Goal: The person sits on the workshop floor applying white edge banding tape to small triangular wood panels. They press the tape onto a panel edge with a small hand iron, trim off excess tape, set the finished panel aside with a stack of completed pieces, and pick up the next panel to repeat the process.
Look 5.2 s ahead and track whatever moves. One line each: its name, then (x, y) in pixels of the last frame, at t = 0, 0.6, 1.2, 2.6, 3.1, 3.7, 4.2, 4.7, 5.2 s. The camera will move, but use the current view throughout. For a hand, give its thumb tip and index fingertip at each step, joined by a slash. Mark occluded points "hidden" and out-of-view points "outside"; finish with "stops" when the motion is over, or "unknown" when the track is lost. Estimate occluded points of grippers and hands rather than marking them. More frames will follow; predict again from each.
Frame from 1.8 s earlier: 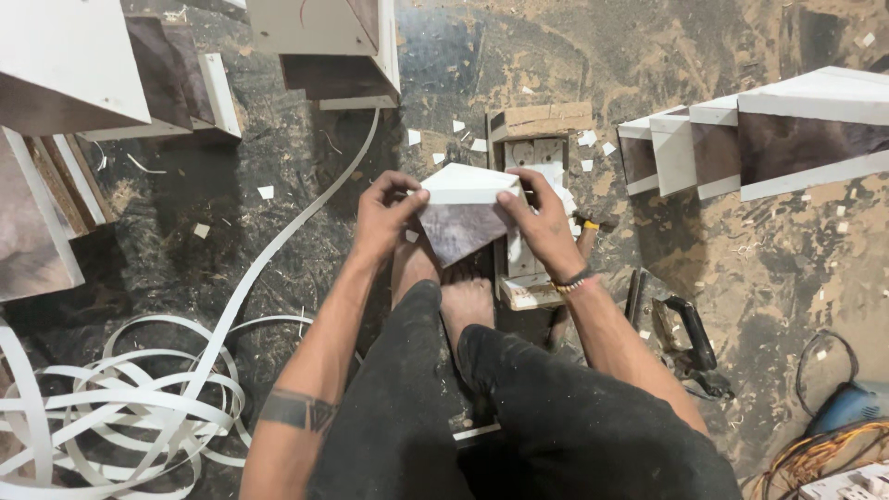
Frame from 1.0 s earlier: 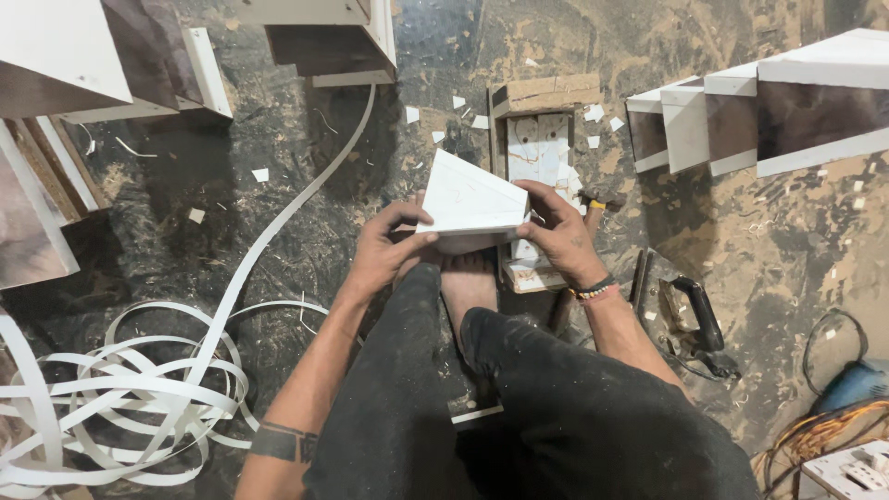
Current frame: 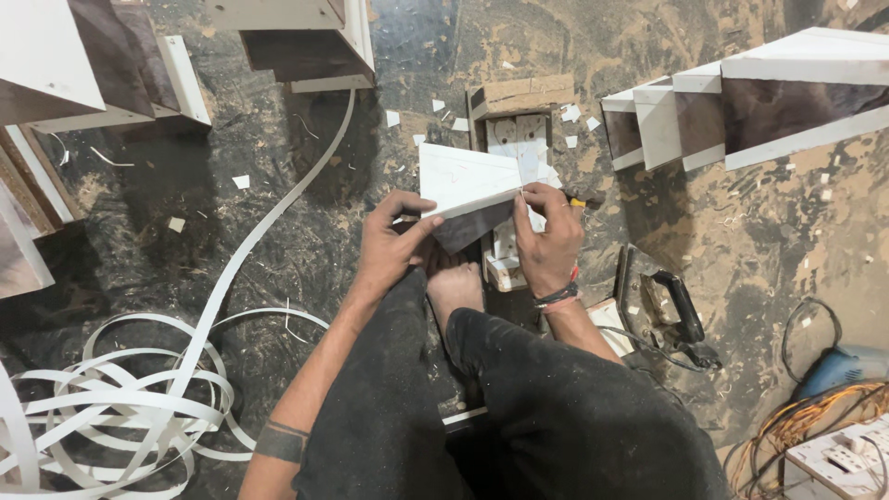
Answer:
long white edge banding tape: (128, 399) (128, 399) (128, 399) (128, 399) (128, 399) (128, 399) (107, 409) (114, 410) (124, 413)
left hand: (436, 220)/(429, 212) (434, 218)/(427, 206) (428, 219)/(425, 209) (427, 230)/(424, 207) (430, 219)/(418, 175) (338, 177)/(318, 162) (384, 252)/(391, 236) (428, 239)/(432, 215) (432, 245)/(431, 223)
right hand: (518, 201)/(525, 199) (525, 191)/(521, 186) (493, 212)/(526, 154) (531, 208)/(537, 196) (518, 206)/(524, 190) (511, 190)/(512, 182) (514, 215)/(507, 202) (502, 207)/(518, 187) (502, 207)/(513, 186)

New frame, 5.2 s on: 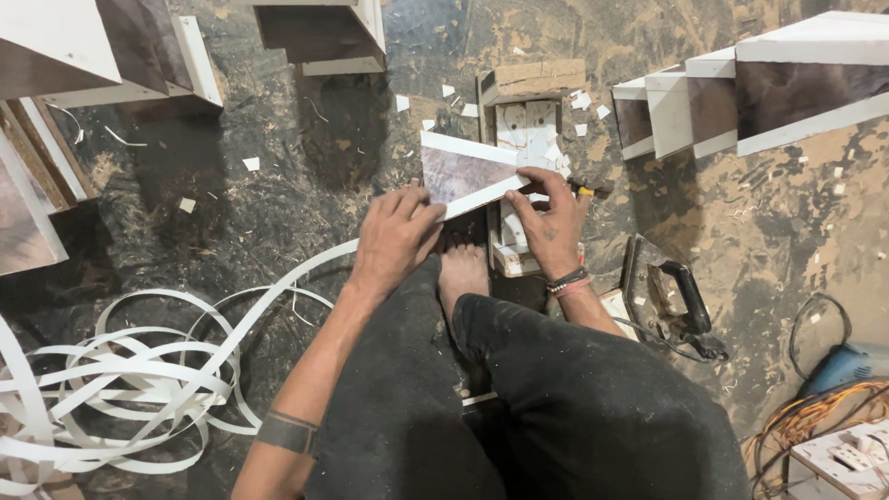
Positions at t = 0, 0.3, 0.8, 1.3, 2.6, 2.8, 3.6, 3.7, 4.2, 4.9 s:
long white edge banding tape: (139, 372) (136, 371) (141, 368) (139, 377) (103, 385) (101, 386) (118, 384) (115, 385) (105, 387) (121, 385)
hand iron with black handle: (668, 297) (668, 297) (668, 297) (667, 291) (492, 212) (477, 216) (467, 223) stops
left hand: (440, 229)/(439, 208) (459, 221)/(462, 198) (460, 217)/(463, 202) (462, 215)/(465, 201) (444, 226)/(435, 210) (442, 228)/(433, 208) (433, 217)/(428, 214) (432, 218)/(428, 214) (430, 224)/(432, 199) (404, 235)/(396, 214)
right hand: (510, 193)/(522, 172) (509, 193)/(522, 172) (558, 202)/(576, 174) (683, 279)/(693, 278) (492, 202)/(524, 185) (470, 204)/(504, 186) (452, 199)/(491, 195) stops

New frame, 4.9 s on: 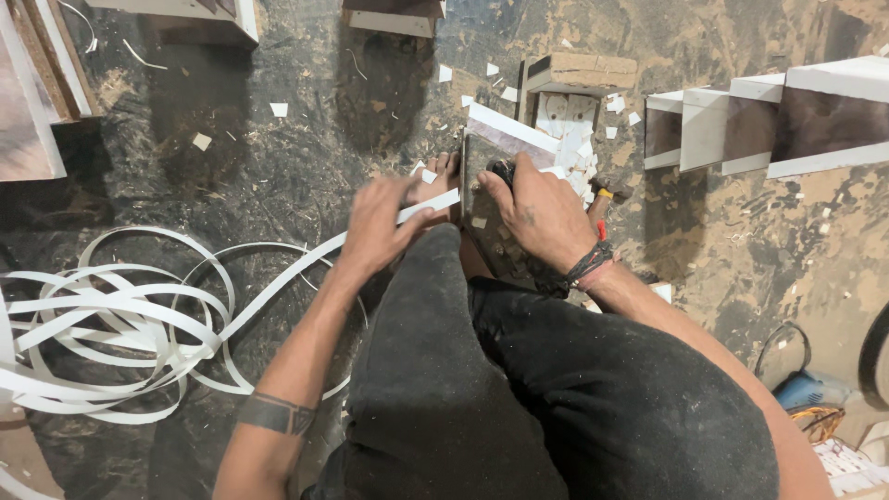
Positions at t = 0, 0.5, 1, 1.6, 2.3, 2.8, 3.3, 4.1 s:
hand iron with black handle: (506, 204) (506, 205) (509, 203) (562, 198) (653, 287) (681, 299) stops
left hand: (423, 210)/(417, 187) (413, 200)/(409, 183) (459, 202)/(457, 194) (460, 200)/(454, 195) (468, 203)/(461, 187) (463, 207)/(463, 182) (465, 207)/(462, 189) (465, 208)/(454, 180)
right hand: (486, 179)/(522, 183) (484, 178)/(522, 182) (491, 180)/(530, 181) (554, 180)/(585, 177) (651, 271)/(664, 274) (548, 205)/(567, 148) (533, 190)/(536, 147) (534, 176)/(541, 140)

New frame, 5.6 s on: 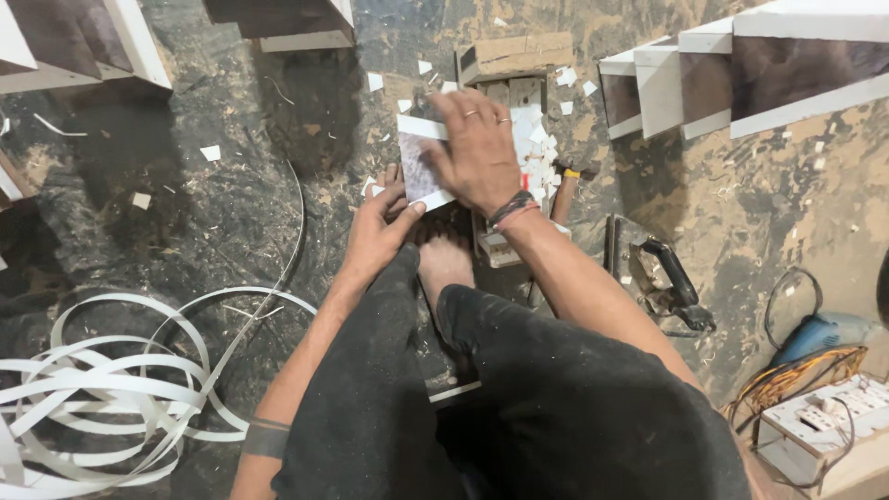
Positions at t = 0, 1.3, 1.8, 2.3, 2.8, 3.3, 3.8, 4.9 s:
small wedge-shaped wood panel piece: (428, 162) (447, 149) (448, 151) (451, 143) (445, 151) (446, 172) (441, 178) (440, 187)
long white edge banding tape: (111, 385) (111, 385) (111, 385) (111, 385) (111, 385) (111, 385) (111, 385) (85, 391)
left hand: (421, 207)/(416, 184) (423, 198)/(413, 177) (421, 199)/(417, 179) (414, 206)/(406, 175) (419, 204)/(415, 185) (406, 174)/(415, 169) (398, 168)/(400, 158) (415, 212)/(413, 187)
right hand: (420, 134)/(436, 88) (499, 159)/(512, 162) (517, 153)/(517, 155) (379, 219)/(371, 154) (505, 143)/(537, 98) (505, 169)/(508, 157) (495, 174)/(497, 163) (505, 160)/(507, 155)

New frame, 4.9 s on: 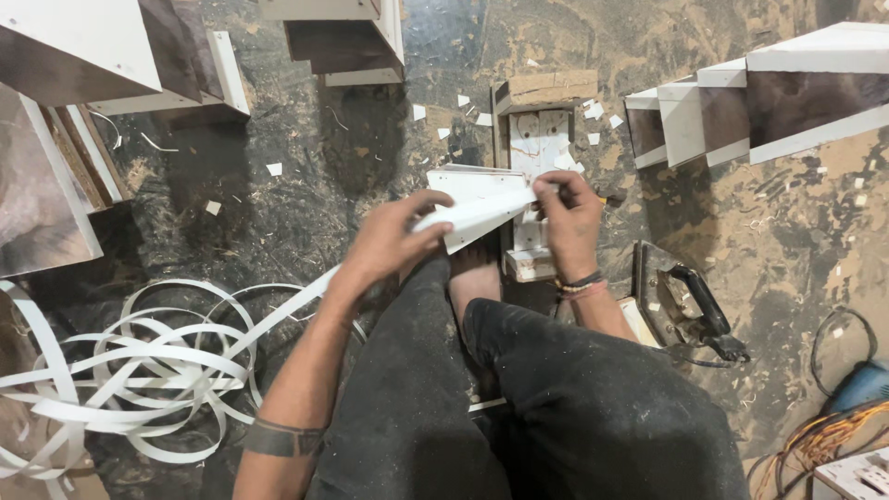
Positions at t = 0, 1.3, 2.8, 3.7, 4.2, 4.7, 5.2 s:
small wedge-shaped wood panel piece: (474, 206) (486, 204) (479, 210) (449, 237) stops
long white edge banding tape: (156, 364) (173, 353) (167, 357) (151, 363) (148, 368) (145, 372) (154, 367)
hand iron with black handle: (683, 301) (683, 301) (556, 198) (470, 199) (464, 198) stops
left hand: (449, 227)/(449, 205) (477, 188)/(479, 173) (482, 187)/(481, 170) (425, 180)/(417, 168) (429, 175)/(418, 167) (434, 170)/(429, 166) (404, 227)/(406, 216)
right hand: (535, 184)/(537, 180) (580, 198)/(584, 186) (542, 189)/(577, 188) (449, 170)/(494, 175) (444, 164)/(491, 175) stops

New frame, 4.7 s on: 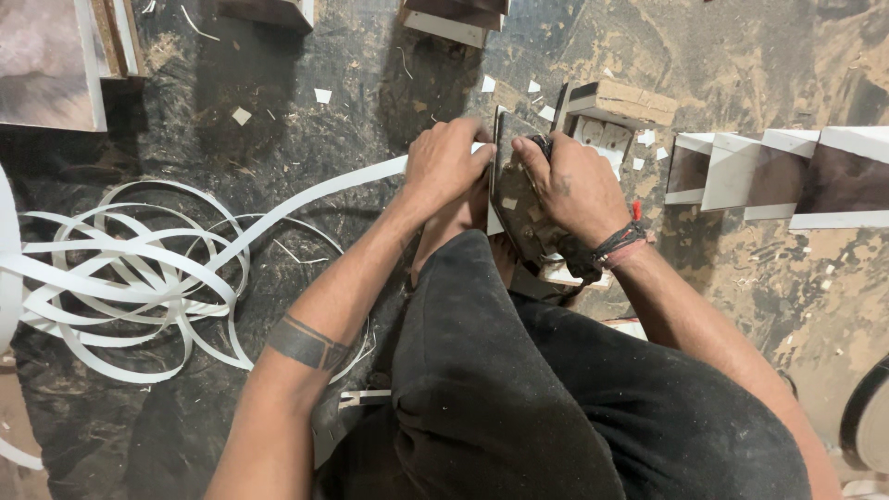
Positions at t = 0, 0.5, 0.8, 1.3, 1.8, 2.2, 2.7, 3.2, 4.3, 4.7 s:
small wedge-shaped wood panel piece: (495, 222) (495, 222) (495, 222) (495, 222) (529, 192) (526, 193) (532, 193) (513, 203) (537, 199) (524, 195)
long white edge banding tape: (139, 275) (136, 272) (161, 265) stops
hand iron with black handle: (536, 186) (536, 186) (537, 186) (536, 187) (637, 235) (661, 320) (682, 335) stops
left hand: (492, 149)/(485, 143) (437, 197)/(442, 186) (442, 181)/(446, 162) (453, 172)/(457, 153) (499, 166)/(502, 145) (485, 172)/(492, 155) (495, 169)/(501, 148) (492, 157)/(489, 145) (538, 200)/(559, 162) (489, 199)/(511, 154)
right hand: (518, 144)/(551, 167) (518, 144)/(550, 168) (519, 144)/(551, 167) (524, 141)/(552, 174) (658, 218)/(662, 236) (675, 305)/(678, 313) (587, 226)/(603, 199) (503, 118)/(513, 131) (577, 169)/(574, 169) (566, 180)/(569, 175)

